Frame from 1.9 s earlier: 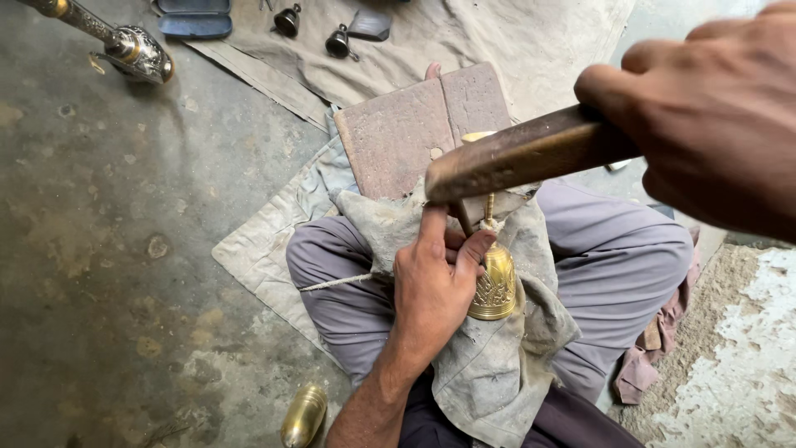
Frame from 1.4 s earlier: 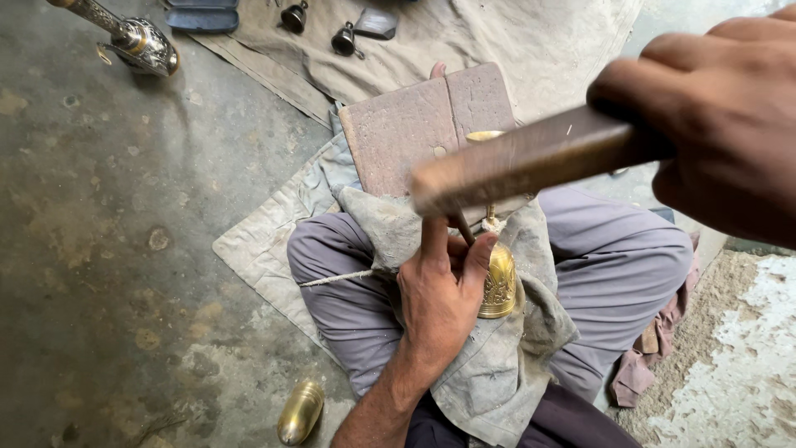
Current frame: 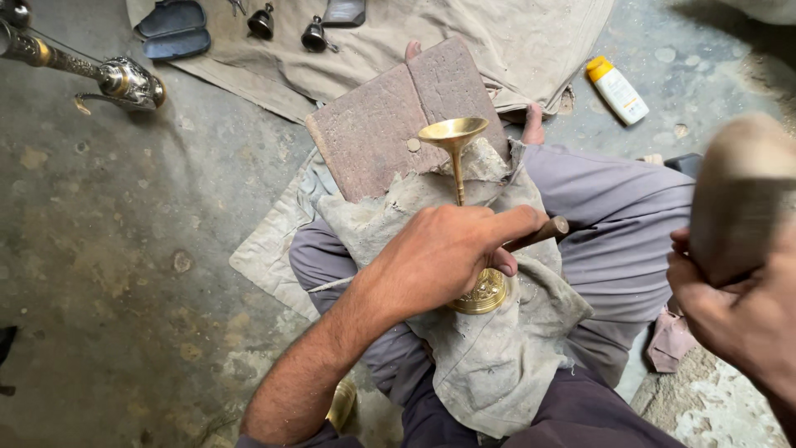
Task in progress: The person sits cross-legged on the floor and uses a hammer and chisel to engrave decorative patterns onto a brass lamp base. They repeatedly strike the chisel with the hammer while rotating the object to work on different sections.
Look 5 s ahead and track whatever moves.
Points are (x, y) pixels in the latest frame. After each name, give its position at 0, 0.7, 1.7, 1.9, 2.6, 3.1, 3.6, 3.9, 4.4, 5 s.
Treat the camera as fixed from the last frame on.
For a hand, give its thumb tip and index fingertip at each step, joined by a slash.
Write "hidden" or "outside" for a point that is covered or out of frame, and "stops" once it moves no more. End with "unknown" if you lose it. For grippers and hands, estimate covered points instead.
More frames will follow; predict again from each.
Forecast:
wooden mallet stick: (740, 205) (592, 115) (654, 230) (671, 215) (479, 197) (516, 138) (648, 195) (664, 252) (767, 192) (607, 177)
metal chisel: (535, 235) (449, 216) (544, 242) (531, 236) (432, 260) (445, 224) (526, 232) (571, 257) (527, 240) (465, 243)
left hand: (500, 245)/(540, 222) (481, 235)/(444, 216) (498, 240)/(551, 227) (493, 242)/(537, 221) (463, 263)/(440, 254) (478, 244)/(454, 233) (518, 248)/(528, 214) (534, 258)/(578, 247) (500, 258)/(524, 231) (486, 265)/(462, 234)
right hand: (679, 274)/(687, 224) (671, 144)/(658, 83) (668, 248)/(680, 219) (667, 224)/(677, 193) (587, 154)/(562, 123) (636, 145)/(585, 83) (704, 227)/(691, 176) (653, 276)/(672, 248) (698, 241)/(709, 214) (724, 173)/(684, 133)

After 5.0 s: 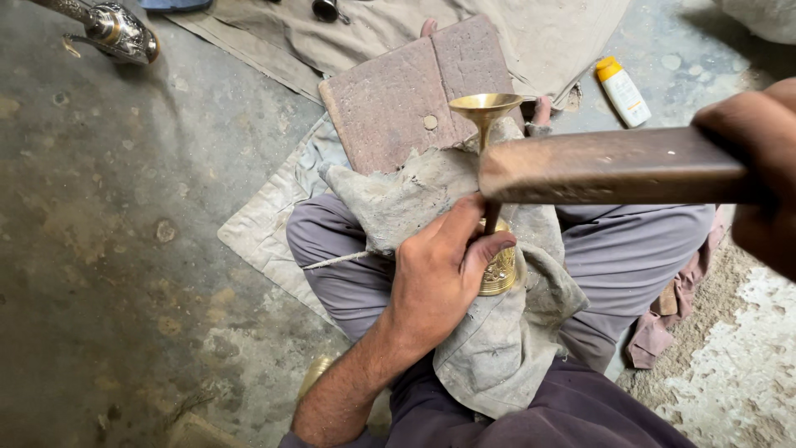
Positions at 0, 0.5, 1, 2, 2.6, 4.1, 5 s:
wooden mallet stick: (628, 165) (627, 221) (648, 227) (631, 228) (634, 224) (518, 138) (666, 91)
metal chisel: (491, 218) (457, 226) hidden hidden hidden (459, 219) (522, 182)
plain brass cup: (316, 376) (316, 376) (319, 393) (301, 319) (305, 305) (321, 282) (321, 282)
left hand: (512, 241)/(489, 208) (466, 243)/(449, 224) (331, 375)/(305, 386) (292, 295)/(290, 292) (283, 291)/(277, 292) (504, 220)/(477, 218) (541, 213)/(517, 177)
right hand: (744, 167)/(711, 126) (698, 226)/(704, 194) (622, 261)/(637, 237) (606, 261)/(623, 246) (600, 249)/(610, 249) (659, 109)/(623, 50) (742, 129)/(716, 75)

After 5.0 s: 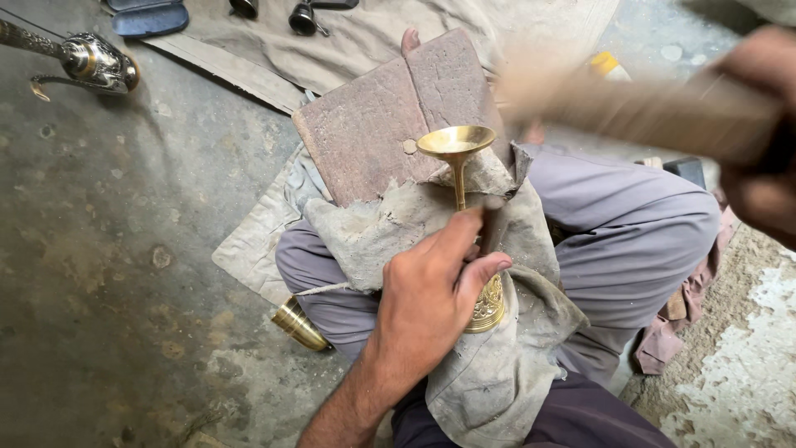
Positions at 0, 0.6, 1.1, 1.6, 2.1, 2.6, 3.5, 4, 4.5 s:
wooden mallet stick: (647, 109) (650, 248) (716, 247) (688, 287) (628, 287) (733, 233) (545, 160) (566, 170) (609, 142)
metal chisel: (489, 228) (559, 248) (550, 235) (570, 283) (551, 281) (528, 217) (452, 237) (459, 238) (472, 221)
left hand: (510, 262)/(484, 222) (534, 267)/(543, 249) (530, 269)/(546, 222) (537, 278)/(569, 276) (511, 276)/(558, 265) (517, 264)/(525, 203) (482, 252)/(448, 233) (487, 247)/(452, 230) (499, 240)/(469, 210)
right hand: (733, 150)/(700, 93) (656, 271)/(669, 235) (665, 285)/(676, 281) (652, 304)/(686, 287) (646, 312)/(670, 296) (669, 283)/(702, 242) (682, 150)/(626, 79) (707, 160)/(652, 91) (702, 192)/(650, 138)

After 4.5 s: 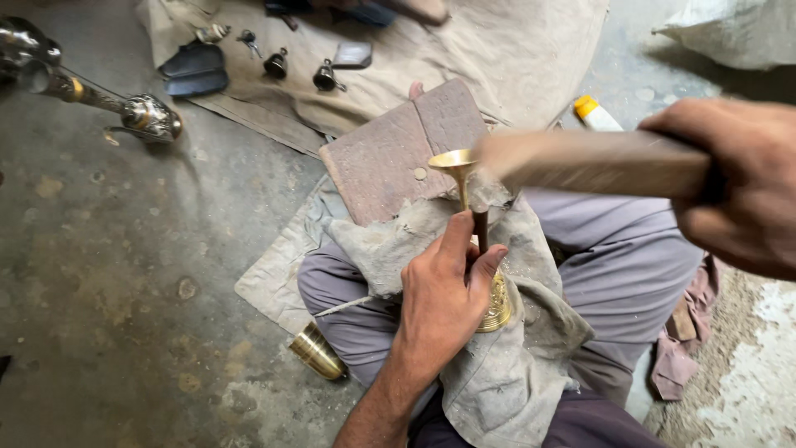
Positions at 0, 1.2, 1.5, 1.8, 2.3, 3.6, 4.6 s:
wooden mallet stick: (597, 164) (537, 293) (545, 291) (531, 279) (506, 256) (678, 178) (543, 216)
metal chisel: (481, 231) (300, 222) (322, 211) (325, 208) (285, 286) (463, 261) (454, 277)
engraved brass goblet with long stem: (476, 246) (471, 257) (470, 258) (460, 251) (461, 262) (475, 262) (475, 262)
torn grey rag: (488, 324) (427, 292) (419, 293) (420, 299) (481, 338) stops
left hand: (506, 248)/(478, 222) (316, 216)/(307, 218) (345, 212)/(335, 212) (347, 211)/(338, 211) (306, 283)/(293, 280) (490, 269)/(464, 245) (487, 271)/(466, 244)
right hand: (683, 203)/(632, 159) (485, 335)/(528, 266) (489, 342)/(512, 289) (484, 330)/(511, 275) (483, 315)/(518, 273) (675, 239)/(706, 168) (672, 189)/(609, 142)

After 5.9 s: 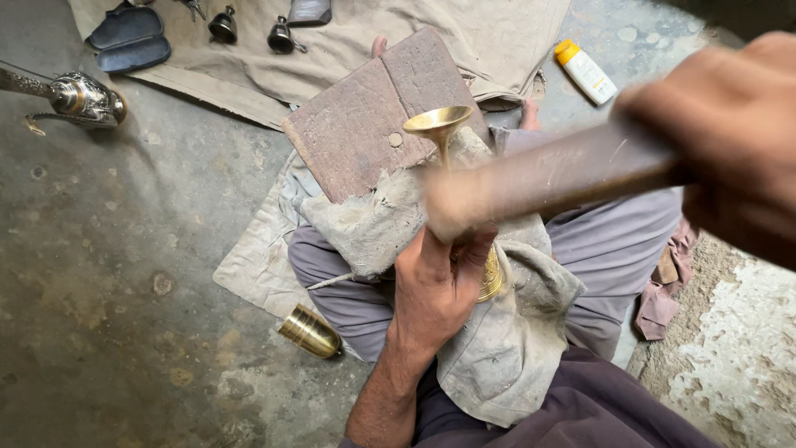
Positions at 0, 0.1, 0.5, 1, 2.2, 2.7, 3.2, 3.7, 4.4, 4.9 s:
wooden mallet stick: (560, 174) (580, 154) (582, 111) (589, 153) (652, 43) (616, 31) (565, 50) (589, 29) (519, 151) (524, 62)
metal chisel: (463, 229) (464, 229) (468, 227) (472, 230) (458, 212) (450, 207) (451, 211) stops
left hand: (493, 238)/(477, 208) (493, 238)/(474, 207) (497, 240)/(476, 207) (497, 242)/(481, 205) (488, 219)/(457, 191) (480, 219)/(443, 188) (480, 219)/(453, 191) (477, 221)/(443, 191) (477, 222)/(455, 196) (475, 221)/(448, 201)
right hand: (686, 151)/(640, 108) (679, 157)/(639, 112) (633, 151)/(604, 85) (676, 166)/(645, 108) (624, 125)/(610, 68) (620, 108)/(576, 56) (635, 106)/(568, 71) (647, 91)/(596, 64) (639, 99)/(597, 68) (631, 94)/(577, 57)

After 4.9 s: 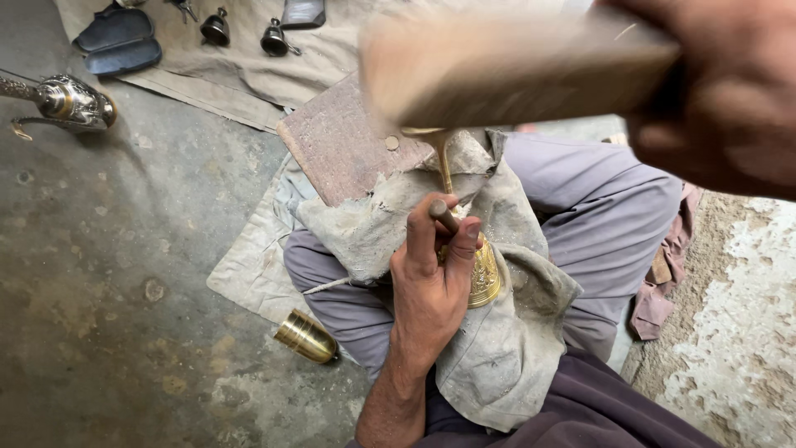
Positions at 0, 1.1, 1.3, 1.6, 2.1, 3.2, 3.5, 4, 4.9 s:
wooden mallet stick: (522, 68) (516, 149) (573, 171) (633, 105) (642, 99) (582, 141) (561, 154) (630, 104) (707, 83)
metal chisel: (445, 219) (446, 225) (434, 208) (466, 224) (517, 224) (499, 220) (499, 217) (493, 217) (489, 215)
left hand: (475, 227)/(448, 207) (474, 224)/(458, 204) (450, 217)/(441, 195) (497, 246)/(478, 207) (527, 254)/(518, 225) (503, 255)/(505, 220) (503, 251)/(508, 210) (501, 249)/(505, 218) (500, 245)/(492, 214)
right hand: (629, 100)/(576, 64) (650, 130)/(602, 84) (677, 160)/(655, 115) (646, 185)/(680, 144) (625, 198)/(619, 155) (633, 187)/(631, 147) (633, 192)/(628, 153) (651, 190)/(652, 144) (703, 175)/(735, 96)

